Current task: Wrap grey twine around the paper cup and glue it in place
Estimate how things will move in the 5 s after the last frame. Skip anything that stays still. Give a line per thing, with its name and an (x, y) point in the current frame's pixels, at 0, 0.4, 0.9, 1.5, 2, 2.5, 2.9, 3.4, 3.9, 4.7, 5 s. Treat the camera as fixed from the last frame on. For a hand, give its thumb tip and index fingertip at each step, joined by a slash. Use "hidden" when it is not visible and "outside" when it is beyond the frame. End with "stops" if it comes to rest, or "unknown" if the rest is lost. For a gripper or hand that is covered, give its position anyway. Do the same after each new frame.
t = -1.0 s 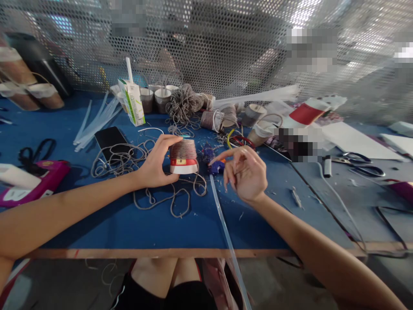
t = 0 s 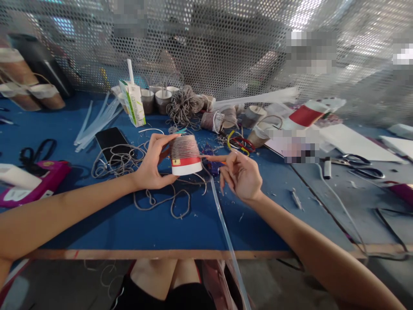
red and white paper cup wrapped in twine: (186, 155) (188, 156) (188, 156) (195, 165) (188, 159) (187, 159) (186, 158) (184, 155) (181, 149) stops
blue hot glue gun with long glue stick: (212, 164) (212, 164) (212, 164) (212, 164) (212, 164) (212, 164) (212, 164) (217, 165) (244, 153) (223, 174) (222, 174)
left hand: (181, 175)/(178, 136) (183, 177)/(179, 137) (181, 179)/(177, 138) (185, 182)/(186, 143) (182, 172)/(188, 142) (182, 172)/(186, 141) (178, 171)/(186, 139) (180, 166)/(190, 140) (179, 162)/(179, 131) (183, 164)/(180, 135) (183, 164)/(182, 136)
right hand: (238, 150)/(234, 172) (241, 158)/(235, 172) (250, 148)/(240, 167) (198, 187)/(222, 144) (203, 199)/(214, 154) (216, 180)/(220, 178) (235, 151)/(238, 151) (226, 173)/(221, 162) (231, 159)/(231, 158) (218, 178)/(226, 179) (218, 179)/(226, 180)

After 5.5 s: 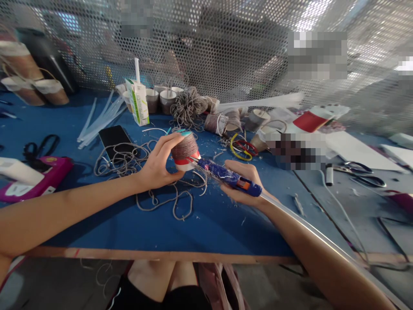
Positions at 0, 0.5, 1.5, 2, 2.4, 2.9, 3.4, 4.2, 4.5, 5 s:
red and white paper cup wrapped in twine: (185, 152) (184, 150) (184, 150) (186, 149) (187, 149) (185, 153) (187, 158) (188, 158) stops
blue hot glue gun with long glue stick: (228, 176) (233, 173) (236, 160) (220, 169) (217, 170) stops
left hand: (184, 165)/(186, 137) (184, 163)/(184, 135) (183, 166)/(177, 133) (186, 171)/(176, 132) (186, 173)/(173, 131) (180, 174)/(179, 134) (185, 173)/(189, 140) (185, 176)/(188, 141) (184, 181)/(187, 141) (188, 174)/(188, 140)
right hand: (224, 181)/(234, 182) (226, 178)/(237, 181) (226, 166)/(240, 165) (218, 182)/(220, 152) (217, 198)/(212, 188) (255, 152)/(238, 169) (237, 176)/(227, 189) (253, 159)/(241, 179) (249, 165)/(236, 183) (249, 157)/(242, 172)

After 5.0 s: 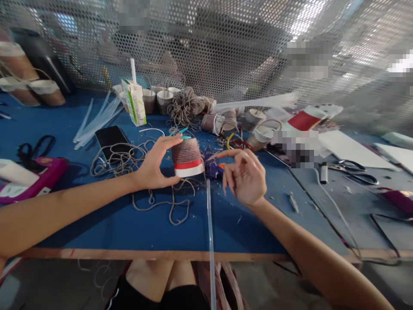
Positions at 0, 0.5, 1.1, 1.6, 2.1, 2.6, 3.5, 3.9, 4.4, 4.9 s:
red and white paper cup wrapped in twine: (187, 158) (188, 158) (191, 162) (194, 167) (192, 167) (179, 144) (179, 146) stops
blue hot glue gun with long glue stick: (214, 169) (214, 169) (214, 169) (214, 169) (214, 169) (214, 169) (226, 170) (219, 174) (217, 173) (222, 171)
left hand: (184, 174)/(184, 140) (185, 173)/(185, 141) (179, 187)/(179, 138) (183, 191)/(188, 143) (184, 179)/(193, 148) (178, 157)/(175, 128) (177, 161)/(175, 129) (183, 164)/(179, 133) (185, 165)/(179, 134) (184, 164)/(176, 134)
right hand: (243, 156)/(237, 171) (218, 180)/(217, 190) (221, 175)/(235, 150) (201, 185)/(210, 147) (201, 178)/(206, 142) (218, 170)/(219, 155) (211, 174)/(221, 175) (212, 178)/(220, 180) (213, 178)/(220, 181) (216, 177)/(225, 180)

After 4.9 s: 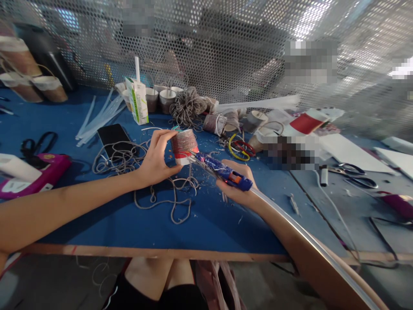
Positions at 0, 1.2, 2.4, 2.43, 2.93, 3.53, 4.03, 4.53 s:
red and white paper cup wrapped in twine: (185, 147) (186, 146) (185, 153) (185, 153) (185, 155) (186, 156) (191, 154) (190, 154)
blue hot glue gun with long glue stick: (225, 171) (230, 163) (210, 166) stops
left hand: (186, 163)/(179, 133) (180, 162)/(176, 132) (181, 171)/(182, 135) (180, 171)/(182, 135) (186, 168)/(184, 138) (182, 171)/(187, 138) (186, 172)/(183, 138) (184, 173)/(183, 139)
right hand: (218, 177)/(227, 180) (223, 171)/(231, 173) (256, 141)/(231, 168) (252, 141)/(230, 167) (229, 167)/(225, 171) (237, 161)/(229, 179) (231, 170)/(227, 180) (256, 148)/(245, 165)

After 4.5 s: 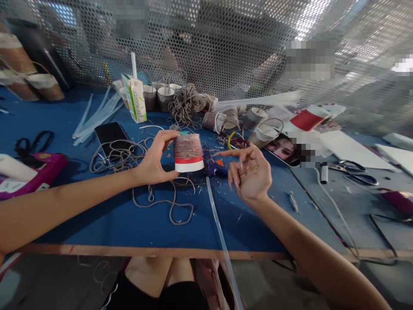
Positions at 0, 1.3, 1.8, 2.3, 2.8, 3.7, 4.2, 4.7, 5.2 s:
red and white paper cup wrapped in twine: (188, 152) (195, 159) (194, 165) (192, 159) (194, 158) (179, 139) (180, 141) stops
blue hot glue gun with long glue stick: (215, 165) (215, 165) (215, 165) (215, 165) (215, 165) (216, 167) (223, 150) (213, 172) (213, 172)
left hand: (182, 171)/(181, 136) (183, 182)/(186, 142) (185, 178)/(193, 142) (184, 172)/(189, 139) (184, 177)/(188, 137) (178, 155)/(171, 122) (180, 155)/(178, 127) (181, 156)/(180, 128) (183, 158)/(181, 128)
right hand: (256, 146)/(244, 162) (199, 189)/(217, 142) (197, 190)/(219, 153) (209, 189)/(219, 186) (214, 182)/(229, 162) (221, 175)/(219, 157) (219, 164)/(221, 156) (206, 184)/(212, 179) (205, 183)/(214, 181)

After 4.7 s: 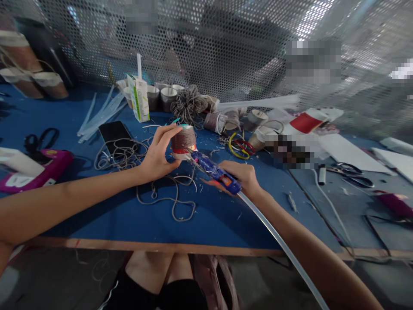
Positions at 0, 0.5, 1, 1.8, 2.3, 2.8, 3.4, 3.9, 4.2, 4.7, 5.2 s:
red and white paper cup wrapped in twine: (184, 142) (184, 142) (183, 140) (184, 140) (185, 140) (190, 143) (190, 147) (187, 153) stops
blue hot glue gun with long glue stick: (215, 171) (215, 171) (219, 170) (222, 165) (221, 161) (215, 163) stops
left hand: (183, 155)/(184, 128) (186, 157)/(184, 127) (186, 156)/(180, 126) (185, 156)/(180, 126) (183, 157)/(176, 123) (186, 164)/(179, 126) (183, 165)/(186, 128) (186, 170)/(188, 137) stops
right hand: (208, 182)/(214, 178) (206, 181)/(216, 180) (212, 174)/(219, 178) (216, 168)/(229, 177) (222, 176)/(223, 150) (247, 163)/(215, 178) (236, 147)/(228, 160) (227, 170)/(222, 174) (224, 171)/(216, 179) (245, 156)/(237, 170) (229, 161)/(222, 174)

